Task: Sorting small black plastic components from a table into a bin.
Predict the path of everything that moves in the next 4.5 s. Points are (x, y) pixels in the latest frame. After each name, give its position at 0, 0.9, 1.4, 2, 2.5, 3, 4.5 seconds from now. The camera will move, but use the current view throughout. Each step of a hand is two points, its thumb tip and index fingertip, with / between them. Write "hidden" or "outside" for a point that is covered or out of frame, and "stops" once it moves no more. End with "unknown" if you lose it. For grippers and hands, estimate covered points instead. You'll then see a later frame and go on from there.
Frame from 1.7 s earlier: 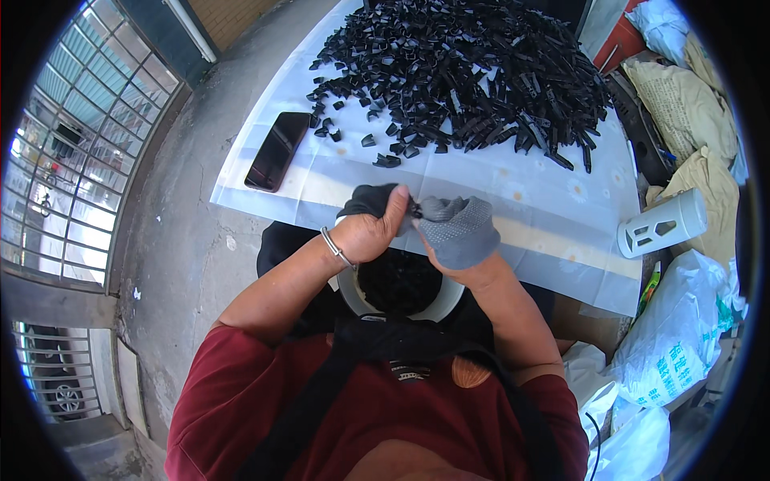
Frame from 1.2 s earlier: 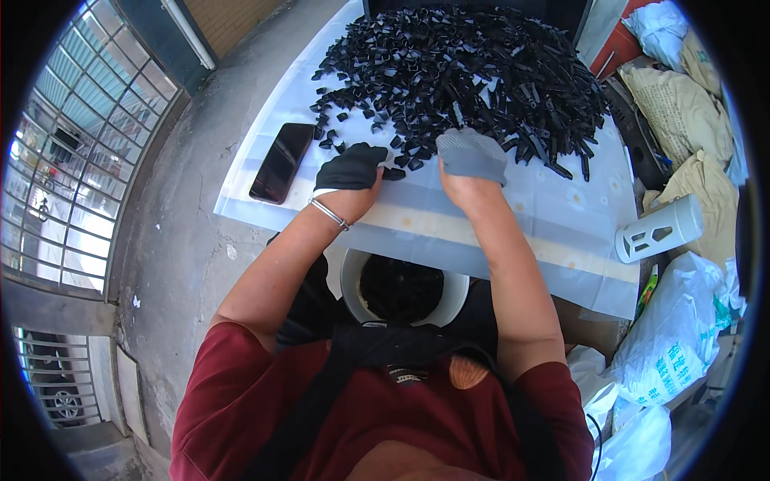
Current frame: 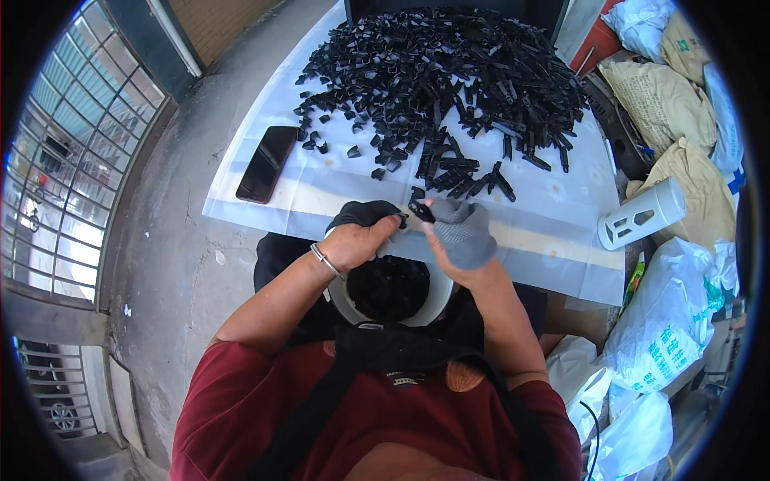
long black plastic clip: (421, 212) (418, 227) hidden hidden hidden hidden hidden
long black plastic clip: (504, 186) (504, 186) (504, 186) (505, 184) (468, 197) (418, 233) hidden
long black plastic clip: (479, 185) (479, 185) (479, 185) (479, 185) (479, 185) (479, 185) (464, 199)
small black plastic cap: (417, 192) (417, 192) (417, 192) (409, 194) (395, 195) hidden hidden
left hand: (394, 215)/(394, 222) (404, 207)/(404, 228) (396, 230)/(379, 227) (409, 198)/(405, 183) (392, 197)/(390, 181) (412, 233)/(411, 206) (372, 174)/(376, 161)
right hand: (437, 213)/(440, 196) (426, 242)/(430, 227) (447, 224)/(457, 212) (491, 198)/(496, 190) (463, 214)/(471, 188) (420, 244)/(421, 227) (482, 202)/(473, 186)

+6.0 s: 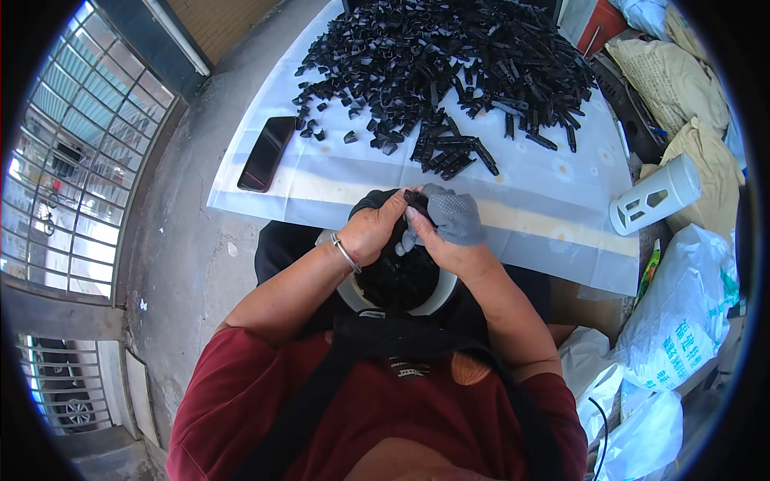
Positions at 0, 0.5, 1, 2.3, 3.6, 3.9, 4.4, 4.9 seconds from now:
long black plastic clip: (486, 158) (486, 158) (486, 158) (414, 202) hidden hidden hidden hidden
long black plastic clip: hidden hidden hidden (453, 170) (445, 172) (443, 172) (423, 189) (408, 237)
left hand: (405, 186)/(419, 202) (406, 186)/(403, 210) (382, 201)/(364, 204) (406, 198)/(410, 204) (394, 157)/(388, 145) (384, 157)/(386, 143) (381, 170)/(384, 156) (402, 246)/(425, 199)
right hand: (412, 212)/(420, 194) (426, 223)/(432, 212) (438, 205)/(447, 192) (416, 218)/(418, 196) (458, 170)/(463, 159) (451, 187)/(456, 175) (430, 201)/(431, 185) (411, 251)/(404, 224)

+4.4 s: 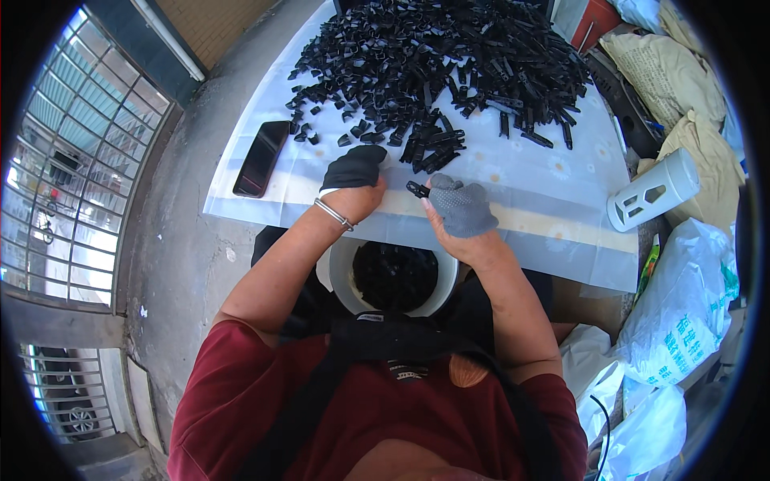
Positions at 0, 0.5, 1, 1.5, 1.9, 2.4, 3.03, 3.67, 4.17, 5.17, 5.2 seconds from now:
long black plastic clip: (419, 190) (405, 239) (409, 212) (409, 214) hidden hidden hidden hidden hidden hidden hidden
long black plastic clip: (443, 160) (443, 160) (443, 160) (443, 160) (443, 160) (430, 171) (427, 172) (402, 216) (404, 201) (383, 225) (382, 226)
left hand: (377, 172)/(379, 157) (398, 248)/(421, 200) (407, 202)/(413, 212) (402, 194)/(400, 214) (385, 189)/(369, 182) (388, 165)/(387, 153) (387, 160)/(391, 153) (403, 213)/(413, 196) (388, 184)/(394, 207) (385, 205)/(377, 217) (379, 201)/(368, 208)
right hand: (426, 201)/(427, 185) (408, 253)/(400, 226) (407, 224)/(415, 194) (418, 232)/(422, 218) (422, 213)/(428, 195) (449, 179)/(451, 169) (434, 181)/(436, 169) (405, 229)/(403, 207) (421, 217)/(427, 209) (400, 233)/(395, 221) (406, 224)/(403, 210)

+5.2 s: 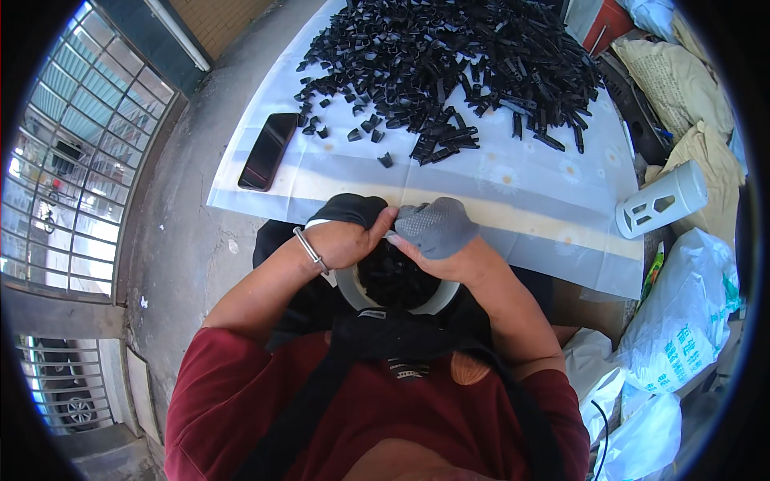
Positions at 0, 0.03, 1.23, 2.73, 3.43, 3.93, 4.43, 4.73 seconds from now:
long black plastic clip: (442, 154) (442, 154) (399, 200) hidden hidden hidden hidden hidden
small black plastic cap: (385, 160) (385, 160) (384, 193) hidden hidden hidden hidden hidden
left hand: (394, 204)/(385, 216) (388, 199)/(377, 206) (394, 201)/(393, 161) (357, 142)/(355, 136) (378, 197)/(388, 169) (387, 179)/(395, 196) (392, 185)/(391, 204) (366, 156)/(355, 148)
right hand: (408, 233)/(404, 220) (415, 223)/(412, 209) (406, 213)/(407, 192) (439, 159)/(436, 152) (412, 201)/(411, 184) (398, 212)/(405, 188) (396, 224)/(401, 207) (404, 182)/(411, 168)

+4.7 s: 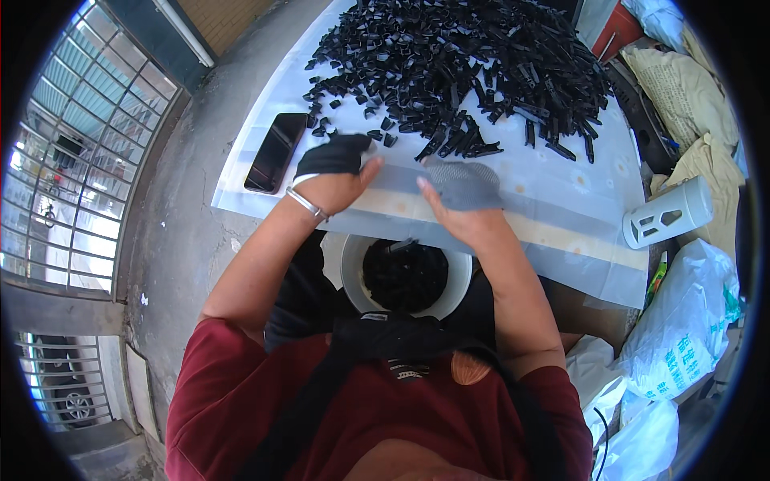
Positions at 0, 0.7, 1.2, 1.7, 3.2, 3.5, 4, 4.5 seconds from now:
long black plastic clip: (430, 147) (416, 184) (407, 201) (416, 203) hidden hidden hidden hidden
left hand: (379, 160)/(367, 151) (393, 189)/(391, 147) (392, 184)/(413, 195) (398, 178)/(400, 215) (362, 155)/(363, 138) (350, 165)/(353, 148) (352, 167)/(352, 154) (325, 156)/(332, 162)
right hand: (417, 188)/(424, 173) (428, 196)/(426, 176) (409, 215)/(413, 190) (425, 218)/(428, 203) (470, 182)/(476, 173) (476, 181)/(481, 175) (471, 178)/(474, 170) (593, 125)/(595, 136)

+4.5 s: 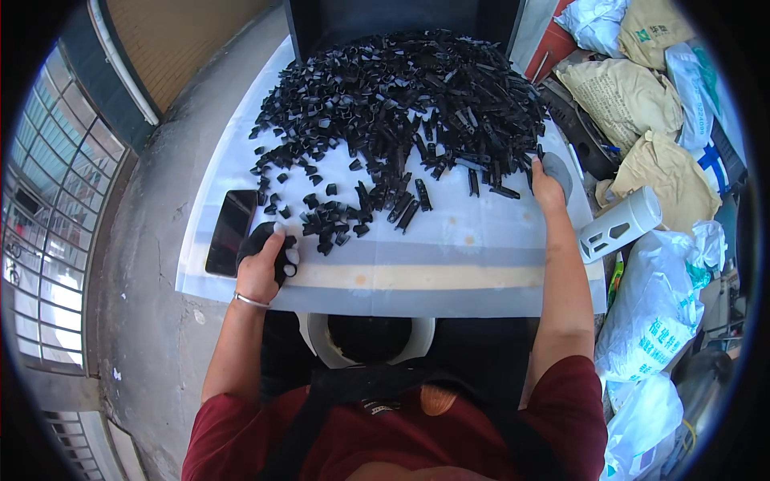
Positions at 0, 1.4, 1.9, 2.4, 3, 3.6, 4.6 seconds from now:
long black plastic clip: hidden (328, 290) (305, 308) (334, 303) hidden hidden hidden
left hand: (281, 233)/(287, 237) (310, 295)/(324, 288) (279, 286)/(296, 305) (319, 291)/(326, 302) (304, 122)/(301, 112) (331, 167)/(334, 157) (310, 196)/(315, 189)
right hand: (534, 156)/(537, 165) (320, 310)/(320, 291) (314, 322)/(320, 299) (340, 323)/(344, 306) (419, 285)/(419, 280) (424, 220)/(429, 212) (422, 241)/(428, 226)

